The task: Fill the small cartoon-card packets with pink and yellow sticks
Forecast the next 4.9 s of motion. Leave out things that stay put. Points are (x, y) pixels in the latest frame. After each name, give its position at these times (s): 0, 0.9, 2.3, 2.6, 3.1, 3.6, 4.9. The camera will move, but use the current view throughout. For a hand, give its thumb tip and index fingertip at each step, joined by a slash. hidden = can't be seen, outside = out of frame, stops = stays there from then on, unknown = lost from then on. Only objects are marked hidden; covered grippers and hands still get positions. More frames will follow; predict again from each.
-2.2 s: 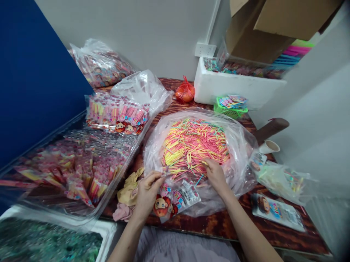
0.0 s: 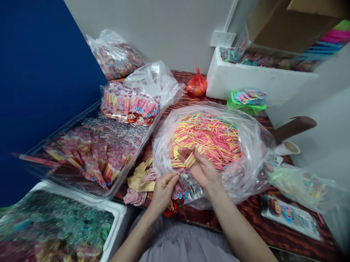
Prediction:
clear cartoon-girl packet: (174, 196) (171, 193) (161, 172) (160, 173) (157, 177) stops
small bunch of pink and yellow sticks: (192, 158) (171, 177) (162, 166) stops
small bunch of pink and yellow sticks: hidden hidden hidden (191, 152) (199, 159) (196, 162) (194, 166)
left hand: (178, 176)/(181, 179) (167, 175)/(170, 173) (156, 165)/(154, 158) (155, 166)/(152, 157) (186, 162)/(186, 150) (194, 171)/(196, 154) (188, 181)/(186, 185)
right hand: (196, 148)/(193, 150) (173, 177)/(167, 172) (181, 162)/(180, 161) (192, 152)/(191, 156) (196, 159)/(196, 159) (194, 165)/(191, 155) (192, 166)/(189, 169)

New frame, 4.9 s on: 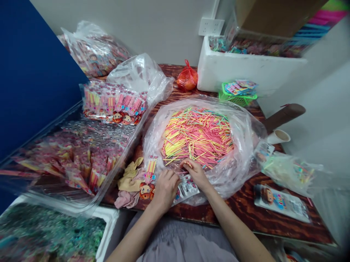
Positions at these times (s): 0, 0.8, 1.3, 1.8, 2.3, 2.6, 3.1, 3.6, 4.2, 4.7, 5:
clear cartoon-girl packet: (181, 188) (160, 186) (168, 190) (171, 188) (169, 188) (163, 192) (148, 194) (149, 178) stops
small bunch of pink and yellow sticks: (186, 164) (185, 164) (196, 149) (190, 149) (181, 157) (173, 168) (148, 178) (150, 168) stops
left hand: (180, 179)/(179, 183) (158, 163)/(158, 168) (170, 174)/(173, 176) (171, 174)/(173, 177) (170, 175)/(173, 176) (164, 175)/(167, 173) (144, 183)/(145, 180) (140, 167)/(140, 165) (141, 168)/(135, 158) (176, 189)/(180, 181) (176, 188)/(180, 181)
right hand: (183, 164)/(181, 167) (183, 164)/(181, 167) (196, 146)/(194, 146) (190, 142)/(189, 144) (174, 161)/(172, 162) (174, 161)/(171, 156) (147, 185)/(137, 184) (203, 169)/(200, 170) (191, 169)/(190, 171) (200, 176)/(198, 176) (200, 165)/(199, 167)

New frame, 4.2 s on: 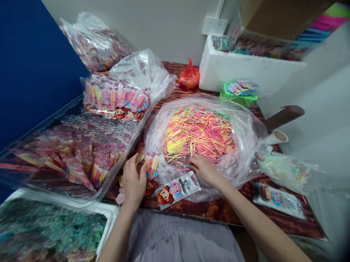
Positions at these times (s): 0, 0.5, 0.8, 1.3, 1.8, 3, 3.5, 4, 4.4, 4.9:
small bunch of mostly pink sticks: hidden hidden hidden hidden hidden (207, 149) (214, 155) (208, 163) (205, 169) (205, 169)
left hand: (144, 164)/(138, 154) (179, 185)/(183, 177) (178, 185)/(182, 178) (178, 184)/(182, 177) (179, 184)/(182, 178) (179, 184)/(183, 178) (182, 185)/(184, 172) (213, 175)/(216, 159) (188, 183)/(193, 176) (183, 189)/(183, 177)
right hand: (193, 166)/(192, 169) (202, 174)/(200, 174) (201, 163)/(201, 165) (215, 166)/(214, 164) (206, 167)/(205, 167) (207, 153)/(204, 153) (211, 152)/(210, 151) (204, 167)/(199, 164) (203, 168)/(201, 169) (202, 169)/(200, 170)

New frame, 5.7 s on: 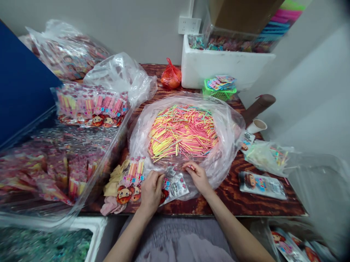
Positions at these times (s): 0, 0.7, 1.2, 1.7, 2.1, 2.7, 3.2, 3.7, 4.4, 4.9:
clear cartoon-girl packet: (166, 186) (143, 190) (144, 193) (143, 193) (141, 191) (128, 195) (128, 179) (132, 178) (133, 168) (126, 185)
small bunch of mostly pink sticks: (189, 168) (188, 168) (191, 161) (165, 156) (156, 166) (142, 180) (136, 171) (137, 170) (134, 172) (131, 174)
left hand: (163, 176)/(164, 180) (153, 168)/(154, 177) (155, 176)/(157, 181) (153, 178)/(158, 180) (151, 177)/(156, 173) (142, 180)/(147, 175) (124, 169)/(127, 166) (129, 168)/(130, 162) (140, 164)/(131, 150) (163, 145)/(165, 137)
right hand: (186, 168)/(183, 169) (185, 168)/(182, 170) (188, 160)/(186, 160) (166, 146)/(162, 151) (155, 165)/(154, 157) (149, 177)/(143, 179) (168, 155)/(164, 152) (163, 150)/(164, 151) (166, 144)/(166, 148) (166, 153)/(160, 155)

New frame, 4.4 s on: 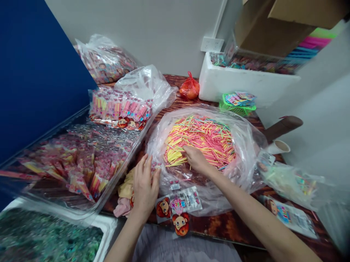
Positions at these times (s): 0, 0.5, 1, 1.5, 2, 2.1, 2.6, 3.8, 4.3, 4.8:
clear cartoon-girl packet: (156, 173) (145, 189) stops
clear cartoon-girl packet: (178, 210) (178, 210) (178, 210) (178, 210) (178, 210) (178, 210) (181, 209) (179, 199) (167, 199) (170, 201)
small bunch of mostly yellow sticks: (184, 151) (184, 156) (189, 163) (193, 169) (193, 170) (192, 170) (192, 153) (195, 173) stops
left hand: (160, 169)/(154, 154) (184, 154)/(186, 146) (189, 170)/(190, 156) (180, 181)/(183, 171) (182, 193)/(187, 184) (183, 198)/(187, 190) (179, 203)/(182, 189) (177, 181)/(177, 188) (169, 176)/(170, 177) (169, 180)/(166, 183)
right hand: (183, 153)/(183, 157) (183, 162)/(177, 163) (186, 167)/(181, 162) (190, 169)/(188, 170) (190, 171)/(187, 171) (189, 170)/(186, 170) (188, 154)/(185, 156) (192, 171)/(187, 172) stops

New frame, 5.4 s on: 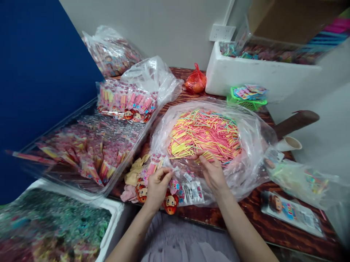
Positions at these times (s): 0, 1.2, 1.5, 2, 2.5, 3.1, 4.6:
clear cartoon-girl packet: (171, 192) (170, 192) (171, 191) (170, 193) (170, 195) (170, 199) (155, 174)
small bunch of mostly yellow sticks: (206, 158) (193, 156) (192, 158) (190, 160) (192, 161) (194, 159) (156, 165)
left hand: (173, 173)/(173, 174) (175, 176)/(178, 176) (174, 175)/(177, 174) (175, 176)/(177, 176) (176, 176)/(177, 176) (175, 176)/(176, 180) (150, 165)/(151, 164)
right hand: (201, 156)/(199, 154) (195, 150)/(193, 152) (193, 151)/(191, 153) (190, 152)/(189, 154) (192, 156)/(190, 157) (195, 153)/(193, 154) (182, 169)/(177, 165)

